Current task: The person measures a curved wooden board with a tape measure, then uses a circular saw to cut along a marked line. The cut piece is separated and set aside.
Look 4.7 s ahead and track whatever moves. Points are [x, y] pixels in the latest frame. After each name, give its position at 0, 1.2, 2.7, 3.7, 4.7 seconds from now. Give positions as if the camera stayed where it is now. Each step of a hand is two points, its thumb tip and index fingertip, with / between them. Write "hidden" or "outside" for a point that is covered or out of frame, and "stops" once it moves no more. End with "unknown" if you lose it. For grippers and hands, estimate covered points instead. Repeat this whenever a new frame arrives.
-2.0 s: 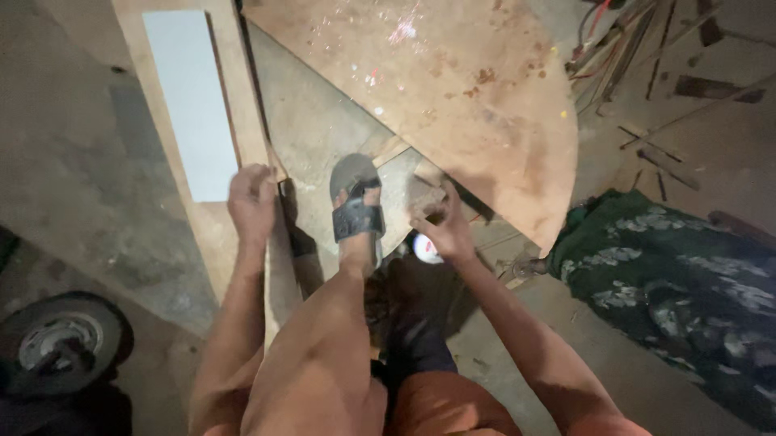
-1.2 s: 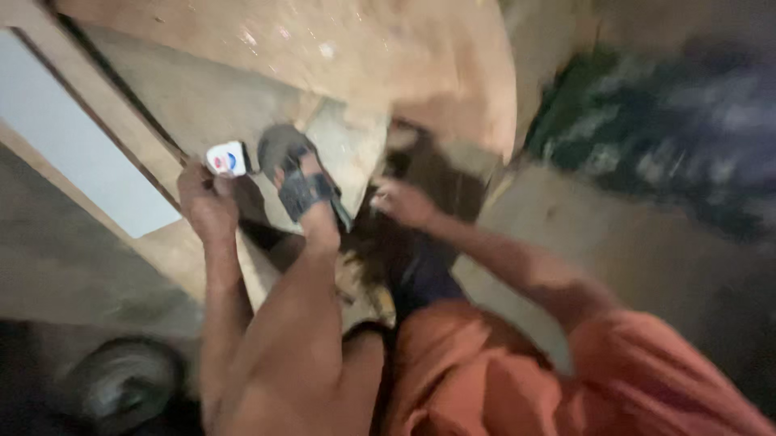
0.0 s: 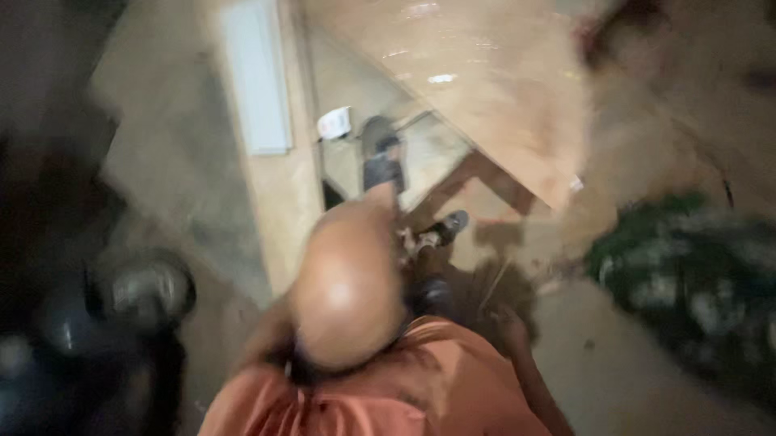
long plank topped with white panel: [267, 121] [284, 157] [157, 147] [193, 140] [180, 123]
wooden T-square guide: hidden hidden [289, 81] [349, 42] [372, 8]
left hand: [371, 238]/[369, 218] [286, 241]/[284, 244] [320, 177]/[316, 185] [395, 177]/[392, 164] [397, 185]/[389, 171]
right hand: [496, 302]/[496, 298] [465, 194]/[467, 178] [301, 138]/[291, 88] [410, 123]/[409, 70] [424, 61]/outside

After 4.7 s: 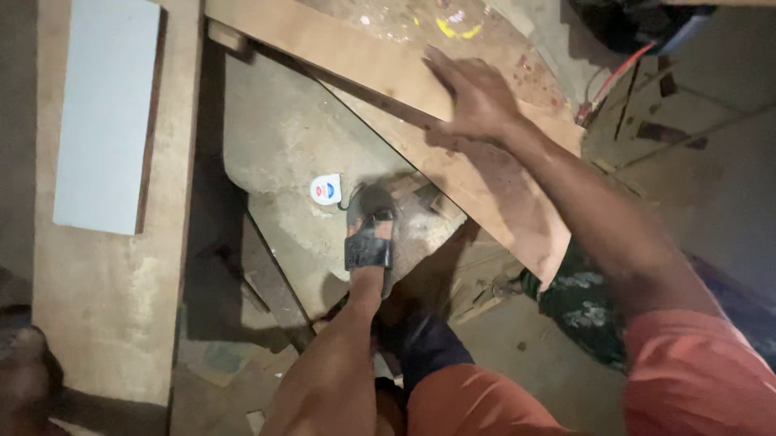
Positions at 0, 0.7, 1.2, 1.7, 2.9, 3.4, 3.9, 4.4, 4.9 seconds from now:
long plank topped with white panel: [115, 206] [254, 140] stops
wooden T-square guide: [376, 67] [379, 200] [403, 237] [474, 230] [454, 172] [449, 178] [449, 166] [442, 165] [447, 173]
blue circular saw with plywood base: hidden hidden hidden hidden hidden hidden hidden [587, 344] [584, 362]
left hand: [382, 247]/[370, 228] [159, 310]/[135, 299] [209, 247]/[164, 221] [374, 269]/[390, 210] [413, 226]/[406, 194] [411, 224]/[409, 192] [445, 196]/[439, 153] [416, 235]/[423, 186] [437, 224]/[451, 189]
right hand: [430, 133]/[426, 49] [471, 284]/[474, 238] [465, 306]/[477, 269] [494, 231]/[477, 210] unknown

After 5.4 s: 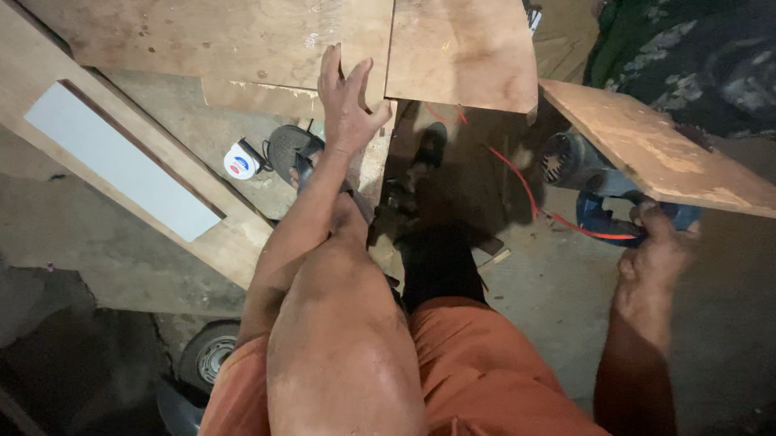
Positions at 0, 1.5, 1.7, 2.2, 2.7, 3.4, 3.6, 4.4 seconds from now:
blue circular saw with plywood base: [630, 170] [551, 201] [525, 193] [548, 217] [533, 239] [535, 220] [550, 219] [572, 223]
left hand: [385, 101]/[369, 60] [523, 246]/[575, 229] [500, 231]/[569, 208] [532, 248]/[603, 240] [523, 260]/[589, 278] [527, 243]/[594, 264] [538, 249]/[606, 265] [403, 52]/outside
right hand: [643, 212]/[668, 198] [505, 252]/[509, 232] [496, 256]/[503, 231] [504, 272]/[538, 224] [506, 306]/[539, 247] [582, 269]/[561, 268] [596, 280]/[570, 258] [613, 270]/[605, 252]

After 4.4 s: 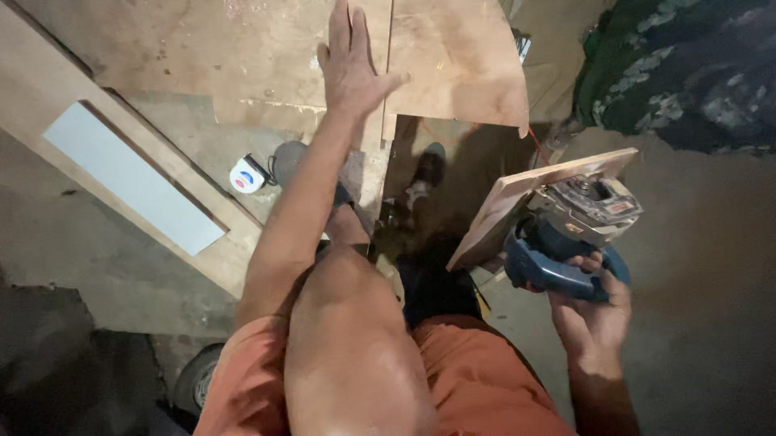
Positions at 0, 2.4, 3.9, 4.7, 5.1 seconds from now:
wooden T-square guide: [367, 55] [372, 93] [377, 61] [379, 47] [382, 44]
blue circular saw with plywood base: [564, 230] [444, 183] [454, 126] [471, 75] [480, 29]
left hand: [400, 74]/[349, 4] [371, 46]/[366, 27] [370, 54]/[365, 12] stops
right hand: [605, 275]/[597, 257] [413, 241]/[423, 232] [428, 182]/[439, 173] [444, 128]/[453, 117] [455, 81]/[466, 71]

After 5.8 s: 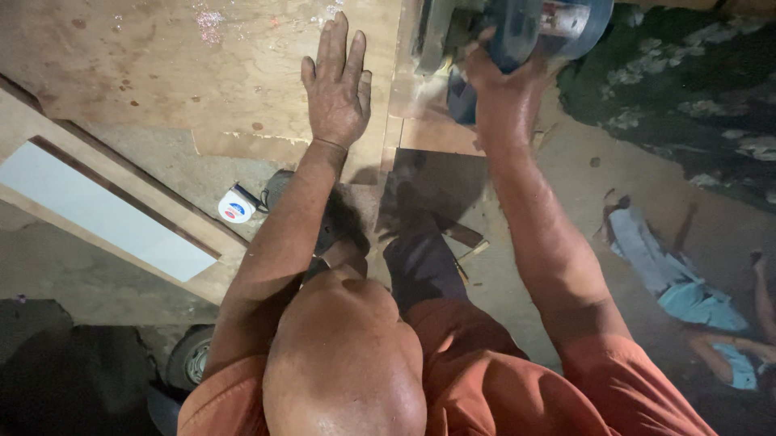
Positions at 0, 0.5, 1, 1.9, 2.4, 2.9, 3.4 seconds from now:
wooden T-square guide: [377, 67] [378, 65] [371, 48] [362, 22] [164, 161] [75, 211] [55, 185]
blue circular saw with plywood base: [509, 27] [487, 23] [539, 63] [516, 172] [510, 171] [509, 173] [513, 163]
left hand: [370, 66]/[368, 21] [370, 65]/[369, 17] [368, 62]/[363, 13] [384, 104]/[337, 28] [234, 217]/[176, 191] [204, 221]/[153, 225] [230, 203]/[195, 194]
right hand: [477, 51]/[489, 39] [487, 10]/outside [580, 74]/[578, 59] [564, 165]/[558, 163] [558, 164]/[548, 161] [557, 165]/[547, 161] [562, 154]/[551, 151]

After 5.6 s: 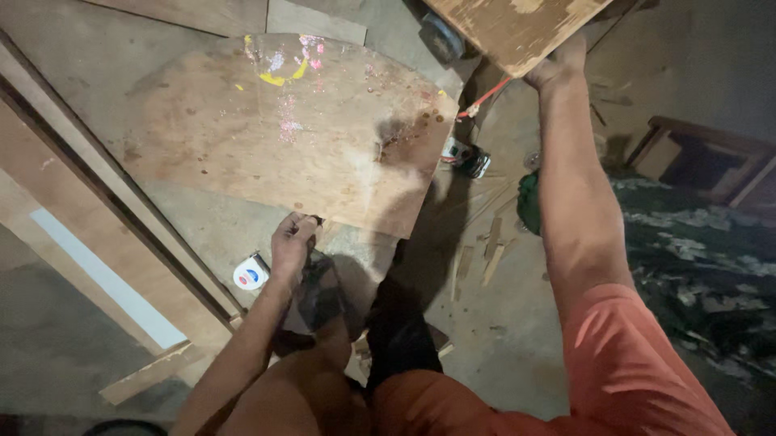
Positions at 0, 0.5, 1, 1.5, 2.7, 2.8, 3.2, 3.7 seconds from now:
curved plywood board: [297, 133] [297, 140] [274, 151] [439, 164] [391, 152] [393, 153] [392, 159] [414, 163]
left hand: [314, 215]/[316, 219] [297, 202]/[295, 209] [264, 214]/[250, 204] [334, 194]/[330, 170] [374, 157]/[383, 132] [344, 170]/[343, 145] [281, 173]/[262, 151] [241, 269]/[227, 249]

